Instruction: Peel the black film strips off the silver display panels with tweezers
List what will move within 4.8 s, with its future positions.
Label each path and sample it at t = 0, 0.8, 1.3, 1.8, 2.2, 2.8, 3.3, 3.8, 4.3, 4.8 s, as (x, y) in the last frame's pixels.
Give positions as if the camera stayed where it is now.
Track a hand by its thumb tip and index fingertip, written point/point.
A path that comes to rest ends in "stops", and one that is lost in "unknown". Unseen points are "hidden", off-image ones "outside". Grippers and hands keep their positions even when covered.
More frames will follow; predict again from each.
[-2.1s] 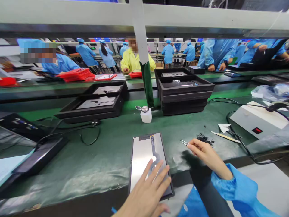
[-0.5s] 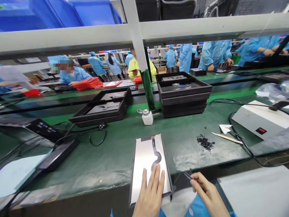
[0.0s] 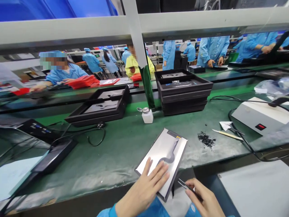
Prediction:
metal tweezers: (185, 186) (181, 194) (179, 193) (177, 190) (180, 193) (178, 192) (178, 191) (177, 192) (179, 184) (183, 175)
left hand: (153, 184)/(170, 173) (158, 192)/(170, 176) stops
right hand: (186, 188)/(184, 189) (181, 196)/(179, 198) (182, 194)/(179, 198) (176, 187)/(183, 199) (180, 193)/(180, 198) (183, 193)/(182, 200) (176, 191)/(183, 200) (177, 190)/(181, 200) (179, 183)/(184, 195) (183, 174)/(190, 187)

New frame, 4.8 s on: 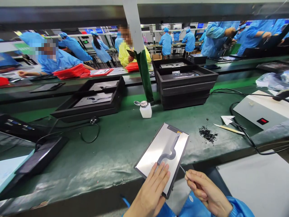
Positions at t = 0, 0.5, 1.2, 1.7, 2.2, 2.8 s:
metal tweezers: (185, 172) (189, 166) (194, 155) (197, 143) (209, 131) (220, 128)
left hand: (158, 188)/(171, 173) (157, 188)/(171, 173) (158, 188)/(171, 173) (156, 188)/(171, 173) (156, 187)/(171, 172) (166, 194)/(170, 173)
right hand: (185, 171)/(192, 182) (189, 166)/(193, 174) (194, 153)/(198, 165) (197, 143)/(201, 152) (208, 131)/(210, 140) (218, 131)/(218, 132)

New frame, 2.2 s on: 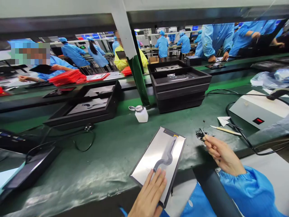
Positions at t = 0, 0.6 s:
metal tweezers: (204, 134) (215, 130)
left hand: (153, 196)/(167, 180) (163, 202)/(167, 180)
right hand: (203, 135)/(206, 143) (214, 133)/(214, 134)

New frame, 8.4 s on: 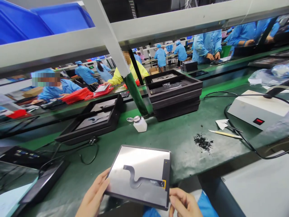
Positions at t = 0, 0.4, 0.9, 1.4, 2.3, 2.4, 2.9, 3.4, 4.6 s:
silver display panel with ribbon cable: (140, 175) (140, 176) (143, 177) (147, 177) (145, 177) stops
metal tweezers: hidden hidden hidden hidden (180, 197) (179, 193) (176, 193) (176, 193) (179, 190)
left hand: (111, 177)/(114, 171) (112, 177)/(115, 171) (117, 173)/(119, 168) (125, 176)/(122, 167) (165, 199)/(169, 181) (164, 199)/(168, 180) (160, 199)/(164, 182) (159, 199)/(164, 183) (160, 199)/(167, 186)
right hand: (170, 196)/(160, 198) (169, 196)/(161, 199) (169, 194)/(164, 202) (168, 193)/(163, 197) (176, 199)/(171, 191) (177, 196)/(173, 190) (176, 197)/(171, 194) (178, 196)/(172, 192) (175, 190)/(172, 174)

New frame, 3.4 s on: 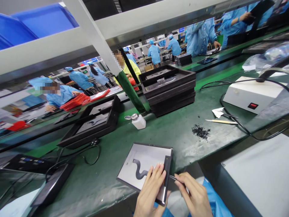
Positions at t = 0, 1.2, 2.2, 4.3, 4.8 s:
silver display panel with ribbon cable: (146, 171) (147, 172) (148, 170) (150, 164) (150, 164)
metal tweezers: (177, 180) (181, 178) (188, 178) (178, 135) (178, 135)
small white wipe with black stick: (218, 112) (218, 112) (218, 112) (207, 129) (200, 156)
left hand: (163, 187)/(165, 172) (163, 187)/(169, 174) (165, 186)/(172, 173) unknown
right hand: (179, 182)/(173, 180) (176, 177)/(172, 163) (184, 180)/(183, 174) (208, 127)/(212, 137) unknown

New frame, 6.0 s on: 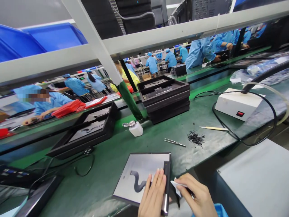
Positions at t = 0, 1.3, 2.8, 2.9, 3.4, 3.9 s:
small white wipe with black stick: (178, 187) (174, 191) (172, 178) (172, 185) (170, 180) (170, 182)
left hand: (157, 191)/(165, 178) (157, 193)/(164, 179) (158, 190)/(165, 176) (158, 189)/(164, 176) (159, 191)/(158, 174) (163, 208)/(156, 173)

